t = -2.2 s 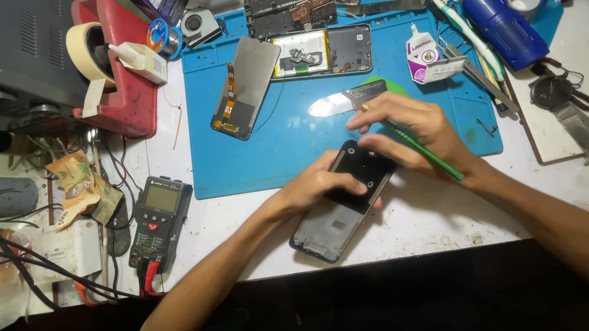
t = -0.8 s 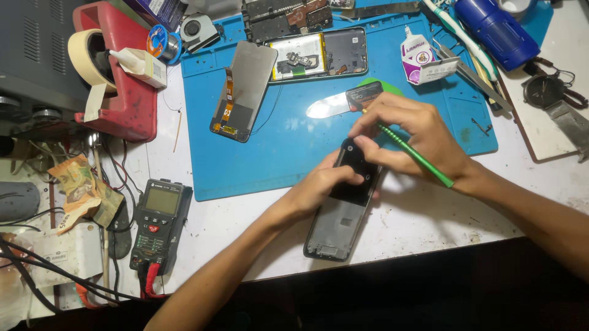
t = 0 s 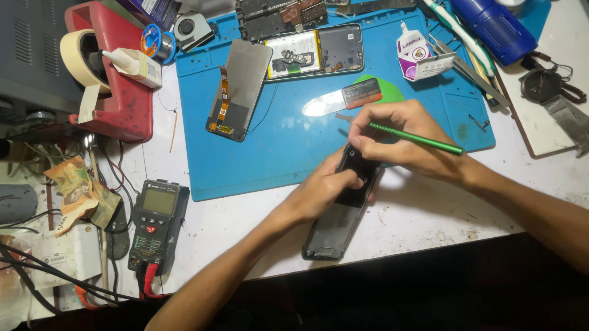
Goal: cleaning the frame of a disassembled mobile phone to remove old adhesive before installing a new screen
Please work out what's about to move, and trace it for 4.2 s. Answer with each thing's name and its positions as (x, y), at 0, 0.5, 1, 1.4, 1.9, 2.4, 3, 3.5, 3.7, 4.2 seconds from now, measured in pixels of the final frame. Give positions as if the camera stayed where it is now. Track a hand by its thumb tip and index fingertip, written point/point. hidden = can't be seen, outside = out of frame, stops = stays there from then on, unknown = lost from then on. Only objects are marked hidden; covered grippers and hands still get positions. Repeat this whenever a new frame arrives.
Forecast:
black and silver phone frame: (341, 202) (341, 202) (339, 202) (337, 207) (331, 210) (341, 171) (292, 127) (284, 127) (282, 128) (280, 130)
green-handled craft knife: (401, 134) (400, 127) (399, 126) (398, 130) (421, 123) (426, 111) (402, 135) (451, 102) (437, 124) (395, 152)
left hand: (364, 184)/(373, 167) (368, 188)/(377, 170) (368, 190)/(378, 171) (370, 190)/(381, 171) (370, 191)/(386, 171) (315, 132)/(356, 133) (337, 134)/(332, 104) (348, 122)/(340, 108) (348, 111)/(344, 120) (334, 119)/(341, 124)
right hand: (352, 141)/(348, 140) (350, 144)/(348, 143) (345, 145)/(346, 148) (343, 145)/(345, 151) (359, 105)/(345, 121) (365, 108)/(362, 104) (358, 111)/(361, 114) (420, 93)/(396, 102) (389, 120)/(380, 103) (357, 132)/(361, 129)

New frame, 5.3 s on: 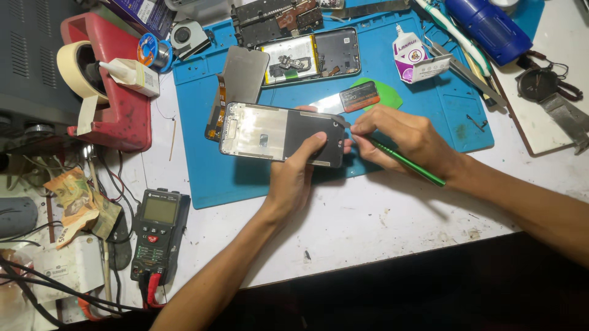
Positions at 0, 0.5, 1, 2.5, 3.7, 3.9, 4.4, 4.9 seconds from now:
black and silver phone frame: (283, 135) (282, 134) (283, 133) (296, 140) (286, 133) (295, 136) (298, 136) (278, 134)
green-handled craft knife: (392, 154) (393, 153) (395, 153) (388, 139) (401, 124) (394, 134) (387, 139) (410, 128)
left hand: (331, 127)/(336, 131) (335, 133)/(337, 130) (338, 130)/(340, 136) (344, 145)/(339, 131) (328, 135)/(341, 127) (340, 144)/(340, 126) (341, 144)/(345, 138) (324, 116)/(334, 120)
right hand: (357, 136)/(361, 135) (358, 136)/(365, 134) (359, 136)/(365, 135) (359, 123)/(366, 121) (362, 116)/(354, 106) (355, 127)/(355, 118) (361, 124)/(362, 112) (368, 113)/(373, 123)

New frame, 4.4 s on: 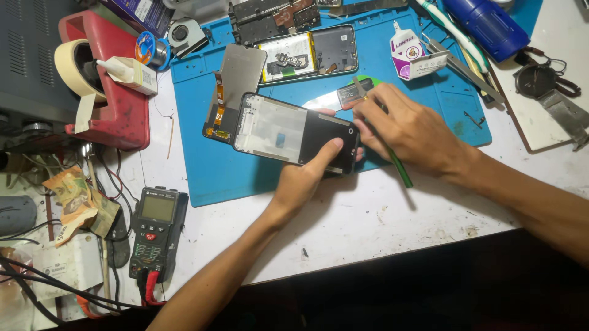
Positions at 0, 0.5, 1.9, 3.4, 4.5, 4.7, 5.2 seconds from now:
black and silver phone frame: (295, 133) (276, 130) (276, 129) (276, 130) (282, 130) stops
green-handled craft knife: (385, 136) (407, 124) (388, 145) (401, 136) (402, 139) (407, 140) (414, 142)
left hand: (339, 141)/(343, 135) (321, 112)/(331, 116) (320, 113)/(333, 113) (323, 123)/(330, 129) (332, 132)/(337, 133) (335, 134)/(341, 133) (329, 124)/(335, 126)
right hand: (359, 121)/(360, 109) (365, 110)/(370, 120) (357, 127)/(355, 122) (364, 125)/(361, 118) (362, 128)/(364, 126) (364, 127)/(367, 127) (368, 127)/(373, 127)

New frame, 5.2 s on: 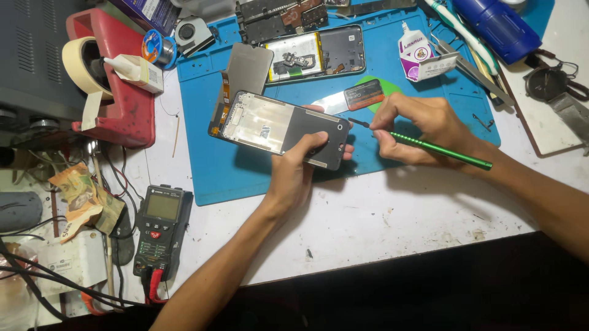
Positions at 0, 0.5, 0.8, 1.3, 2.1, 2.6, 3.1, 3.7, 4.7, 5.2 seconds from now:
black and silver phone frame: (286, 130) (284, 130) (285, 130) (284, 130) (287, 131) (286, 129) (295, 132) (324, 146) (350, 164) (279, 129)
green-handled craft knife: (421, 143) (416, 143) (413, 143) (414, 143) (403, 146) (405, 145) (403, 150) (406, 152) (406, 142) (400, 136)
left hand: (335, 125)/(341, 126) (335, 130)/(340, 130) (334, 132)/(341, 134) (332, 130)/(339, 133) (335, 132)/(341, 133) (329, 130)/(341, 134) (343, 139)/(350, 141) (384, 172)/(381, 165) (379, 172)/(378, 166) (324, 118)/(342, 119)
right hand: (374, 128)/(378, 128) (372, 129)/(377, 129) (370, 129)/(376, 129) (372, 130)/(377, 130) (365, 129)/(365, 130) (366, 130)/(367, 132) (361, 134)/(364, 134) (358, 136)/(365, 135) (367, 120)/(368, 118) (363, 122)/(361, 117)

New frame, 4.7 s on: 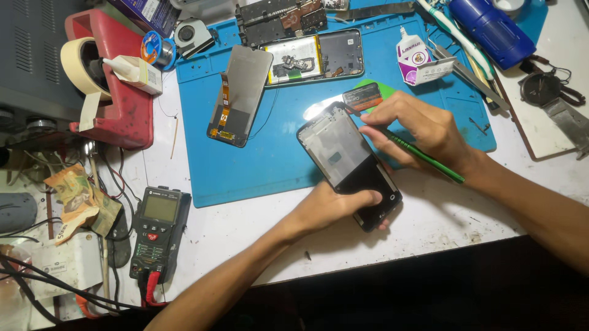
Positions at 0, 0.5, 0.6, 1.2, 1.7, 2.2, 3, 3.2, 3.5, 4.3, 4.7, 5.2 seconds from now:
black and silver phone frame: (349, 166) (279, 131) (279, 133) (284, 133) (286, 131) (281, 130) (280, 132) (283, 134) (291, 131) (308, 132) (309, 131) (319, 141)
green-handled craft knife: (405, 144) (398, 138) (399, 145) (394, 143) (400, 146) (403, 152) (387, 86) (349, 116) stops
white and teal toothbrush: (458, 34) (458, 34) (458, 34) (458, 34) (458, 34) (458, 34) (458, 34) (458, 34) (458, 34) (449, 23) (393, 71) (355, 143)
left hand: (378, 174)/(377, 169) (323, 120)/(341, 122) (321, 115)/(341, 120) (320, 129)/(336, 133) (328, 129)/(344, 135) (320, 132)/(338, 138) (306, 123)/(337, 128) (282, 135)/(340, 131) (291, 126)/(345, 130) (267, 100)/(346, 129) (270, 98)/(341, 106) (266, 105)/(353, 120)
right hand: (366, 123)/(367, 121) (362, 125)/(360, 120) (361, 128)/(358, 122) (360, 132)/(357, 127) (365, 132)/(364, 129) (368, 136)/(365, 134) (381, 126)/(362, 78) (346, 213)/(313, 143) (349, 200)/(317, 153) (452, 36)/(458, 9) (409, 83)/(394, 61) (381, 142)/(347, 123)

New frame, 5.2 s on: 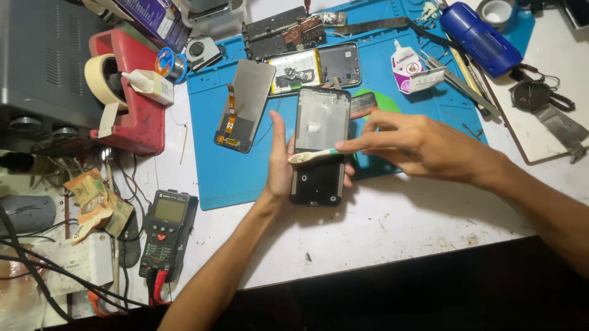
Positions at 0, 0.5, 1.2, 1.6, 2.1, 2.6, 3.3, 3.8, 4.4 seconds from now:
black and silver phone frame: (320, 146) (323, 147) (315, 142) (308, 141) (293, 132) (283, 129) (294, 135) (306, 137) (314, 145)
white and teal toothbrush: (354, 148) (356, 140) (363, 147) (376, 92) (365, 107) (361, 129) (353, 129) (353, 151) (378, 90)
left hand: (272, 113)/(353, 128) (273, 116)/(352, 127) (281, 111)/(343, 131) (273, 110)/(334, 121) (256, 108)/(324, 124) (242, 107)/(303, 106) (254, 117)/(313, 118) (266, 116)/(322, 114) (285, 121)/(337, 128)
right hand: (381, 148)/(347, 130) (384, 147)/(348, 130) (381, 149)/(353, 137) (392, 124)/(366, 112) (383, 142)/(353, 130) (385, 145)/(355, 134) (365, 156)/(340, 150) (370, 157)/(346, 153) (398, 105)/(375, 90)

